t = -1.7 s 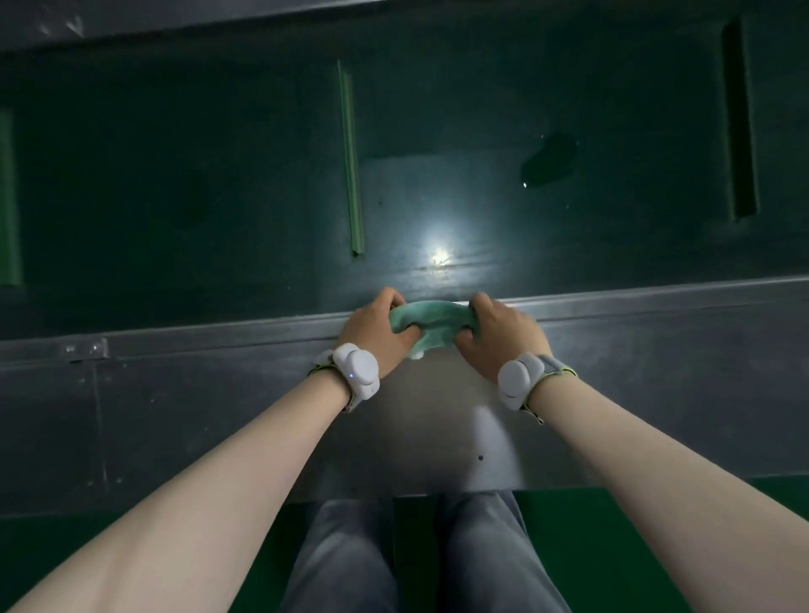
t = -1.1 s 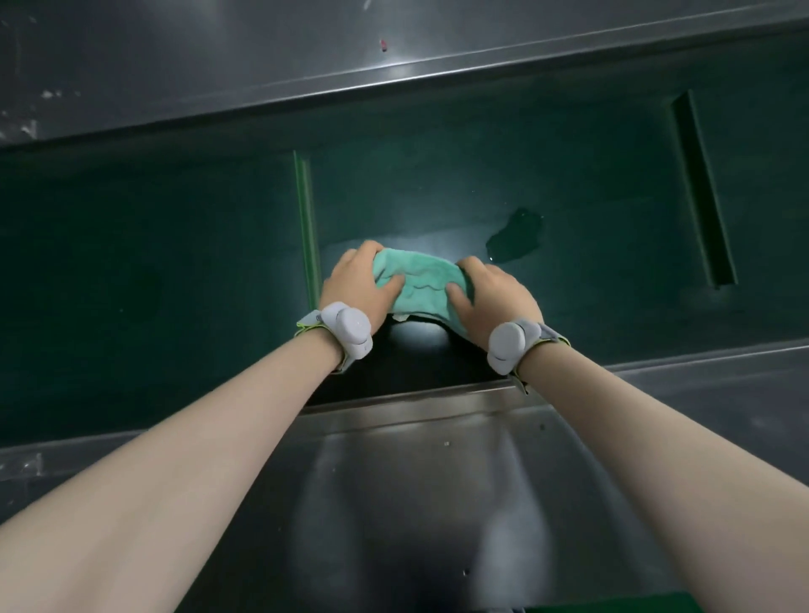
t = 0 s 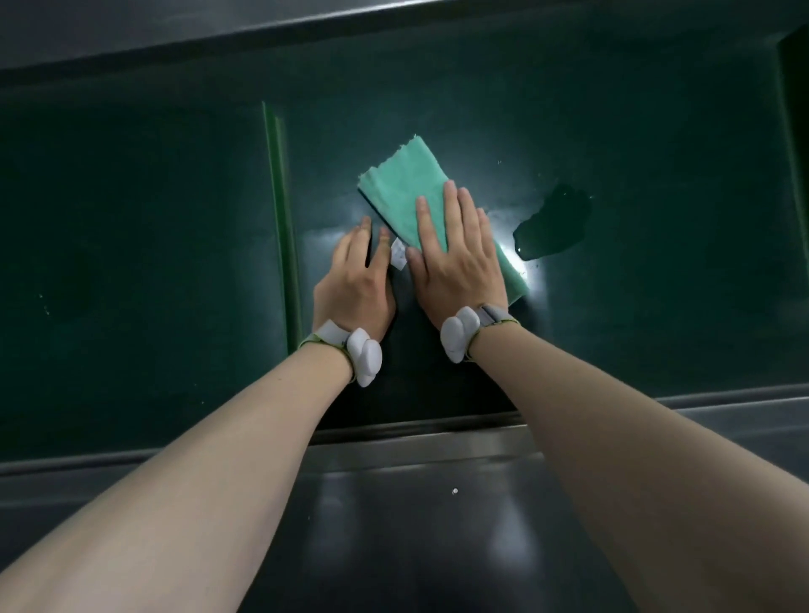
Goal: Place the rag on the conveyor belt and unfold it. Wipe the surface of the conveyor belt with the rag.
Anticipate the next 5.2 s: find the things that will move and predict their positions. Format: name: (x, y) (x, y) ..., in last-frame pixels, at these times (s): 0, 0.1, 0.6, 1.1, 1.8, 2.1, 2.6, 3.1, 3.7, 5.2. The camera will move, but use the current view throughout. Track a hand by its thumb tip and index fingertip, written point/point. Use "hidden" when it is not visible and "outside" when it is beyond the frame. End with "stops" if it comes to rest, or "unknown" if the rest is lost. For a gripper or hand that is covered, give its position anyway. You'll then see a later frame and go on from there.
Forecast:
mint green rag: (440, 222) (439, 224) (434, 222) (437, 224) (545, 210) (632, 202) (547, 210) (615, 183) (651, 189) (562, 162)
left hand: (376, 264)/(379, 238) (376, 263)/(378, 236) (375, 265)/(369, 221) (375, 264)/(368, 219) (448, 237)/(451, 198) (440, 224)/(433, 193) (427, 235)/(425, 209) (418, 226)/(415, 202) (420, 233)/(417, 209) (419, 235)/(416, 205)
right hand: (417, 247)/(433, 203) (416, 245)/(432, 200) (412, 245)/(432, 199) (411, 236)/(434, 198) (515, 203)/(538, 163) (604, 192)/(636, 151) (520, 212)/(541, 173) (596, 187)/(617, 141) (631, 168)/(662, 141) (544, 153)/(563, 116)

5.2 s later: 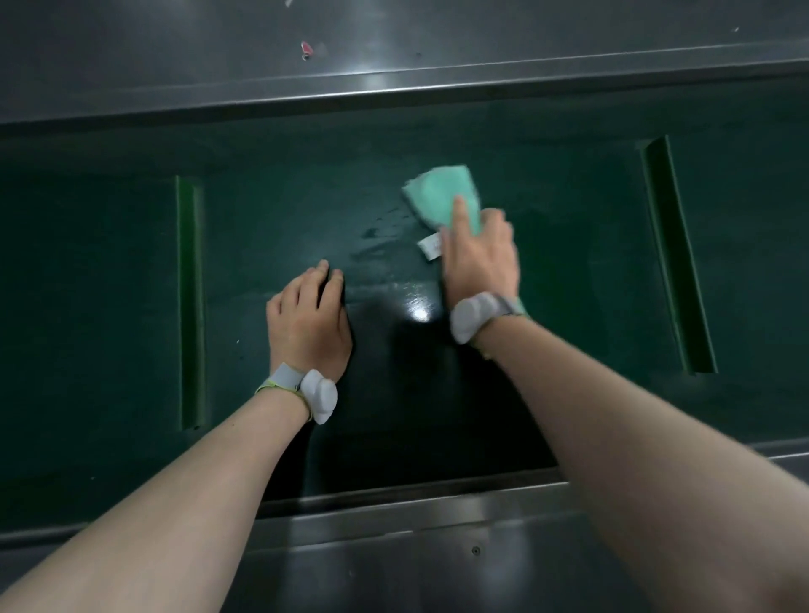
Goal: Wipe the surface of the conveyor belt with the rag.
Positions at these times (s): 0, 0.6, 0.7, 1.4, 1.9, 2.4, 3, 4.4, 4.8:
mint green rag: (465, 240) (308, 251) (318, 245) (373, 254) (378, 271) (394, 293) (377, 304) (333, 303) (329, 281)
left hand: (331, 304)/(330, 275) (268, 260)/(258, 246) (254, 275)/(256, 249) (253, 289)/(259, 258) (330, 277)/(341, 252) (384, 289)/(382, 314) (324, 308)/(311, 302) (276, 296)/(267, 281) (197, 248)/(196, 215)
right hand: (448, 232)/(465, 200) (284, 247)/(299, 214) (299, 243)/(312, 208) (344, 245)/(367, 213) (371, 312)/(405, 300) (418, 310)/(425, 313) (430, 290)/(443, 276) (312, 306)/(345, 259) (306, 285)/(330, 248)

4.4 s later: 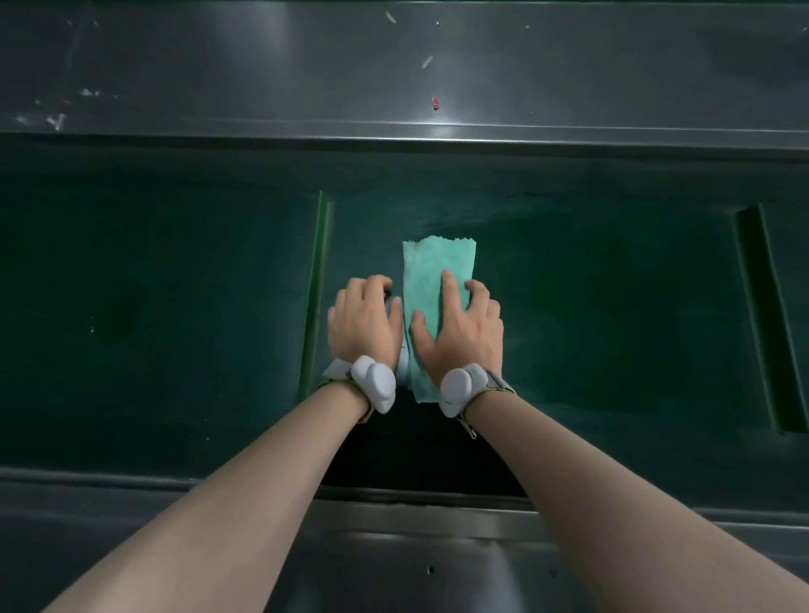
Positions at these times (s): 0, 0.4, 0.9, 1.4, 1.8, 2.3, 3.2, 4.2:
mint green rag: (439, 313) (431, 295) (375, 251) (394, 253) (488, 239) (412, 279) (577, 331) (356, 376)
left hand: (393, 299)/(385, 286) (336, 251)/(337, 224) (316, 249)/(311, 231) (310, 250)/(309, 233) (304, 253)/(308, 236) (306, 263)/(305, 238) (294, 340)/(302, 286) (305, 343)/(304, 298)
right hand: (421, 313)/(453, 277) (411, 295)/(436, 266) (353, 234)/(360, 212) (380, 236)/(389, 215) (476, 227)/(489, 205) (402, 270)/(409, 241) (567, 314)/(587, 298) (340, 370)/(338, 332)

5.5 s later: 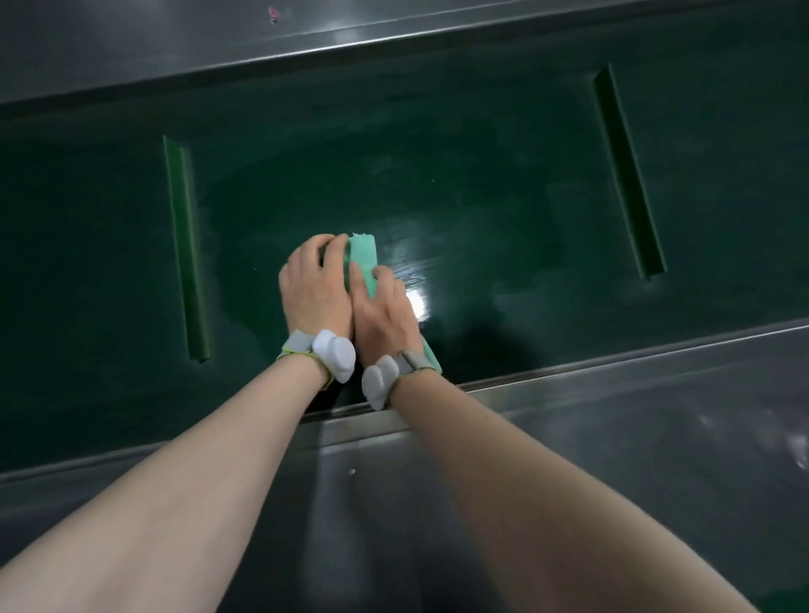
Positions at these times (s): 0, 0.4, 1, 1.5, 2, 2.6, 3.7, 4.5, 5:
mint green rag: (380, 303) (604, 258) (542, 243) (417, 223) (562, 143) (507, 121) (485, 149) (458, 232) (597, 223)
left hand: (338, 275)/(337, 242) (351, 274)/(355, 242) (368, 237)/(364, 222) (356, 202)/(361, 187) (334, 212)/(327, 195) (338, 175)/(335, 165) (353, 187)/(338, 161) (398, 255)/(388, 228) (390, 285)/(383, 247)
right hand: (357, 297)/(360, 264) (589, 246)/(610, 219) (541, 241)/(541, 213) (407, 219)/(399, 183) (555, 128)/(572, 112) (499, 112)/(506, 92) (472, 135)/(473, 117) (447, 233)/(447, 195) (591, 229)/(599, 189)

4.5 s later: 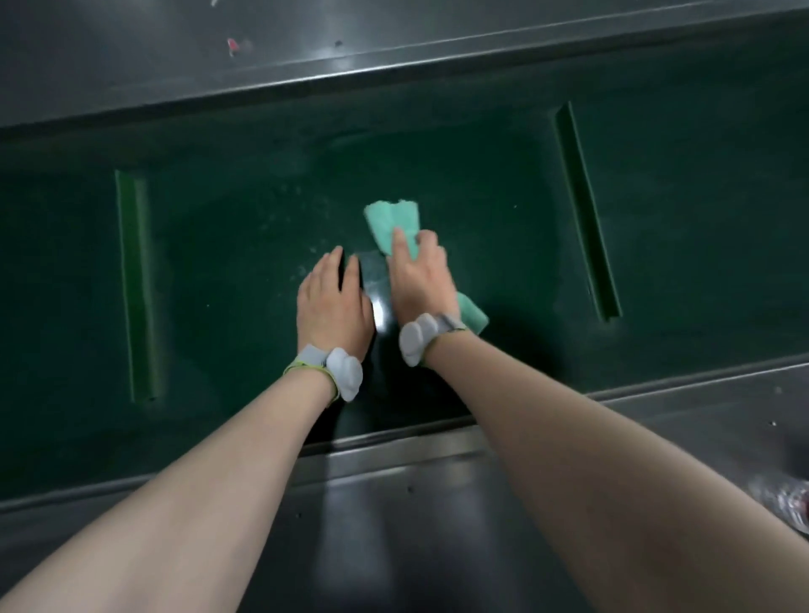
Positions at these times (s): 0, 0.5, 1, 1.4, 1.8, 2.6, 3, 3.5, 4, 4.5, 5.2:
mint green rag: (417, 268) (557, 262) (373, 308) (463, 247) (295, 302) (196, 234) (281, 185) (308, 200) (231, 332) (195, 381) (300, 349)
left hand: (354, 292)/(346, 263) (346, 322)/(341, 283) (293, 315)/(299, 288) (230, 306)/(229, 284) (179, 251)/(180, 224) (120, 228)/(111, 201) (103, 261)/(110, 238) (117, 321)/(115, 276) (114, 357)/(118, 305) (128, 363)/(122, 310) (125, 370)/(124, 310)
right hand: (406, 270)/(406, 232) (550, 267)/(558, 228) (365, 307)/(356, 278) (441, 235)/(458, 214) (284, 315)/(273, 274) (184, 231)/(177, 200) (261, 179)/(270, 156) (298, 187)/(309, 177) (221, 336)/(212, 299) (165, 382)/(167, 353) (274, 339)/(292, 314)

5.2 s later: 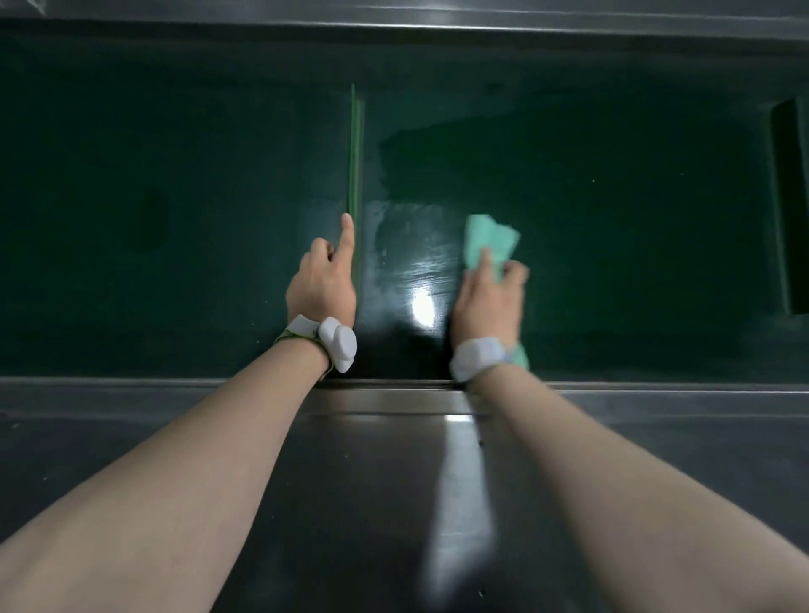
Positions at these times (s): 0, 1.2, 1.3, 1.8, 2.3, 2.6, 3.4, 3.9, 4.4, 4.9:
mint green rag: (493, 288) (391, 242) (393, 218) (395, 207) (449, 110) (599, 116) (441, 109) (648, 122) (530, 157) (596, 232)
left hand: (328, 276)/(342, 219) (339, 179)/(341, 174) (336, 178)/(339, 176) (345, 181)/(341, 173) (339, 184)/(341, 175) (340, 181)/(342, 176) (344, 181)/(344, 176) (336, 186)/(332, 178) (406, 209)/(413, 173) (469, 305)/(459, 279)
right hand: (473, 273)/(487, 254) (375, 254)/(373, 217) (378, 230)/(372, 190) (371, 208)/(374, 178) (448, 109)/(440, 74) (590, 105)/(597, 102) (435, 110)/(429, 74) (650, 103)/(654, 105) (520, 151)/(528, 127) (579, 230)/(594, 202)

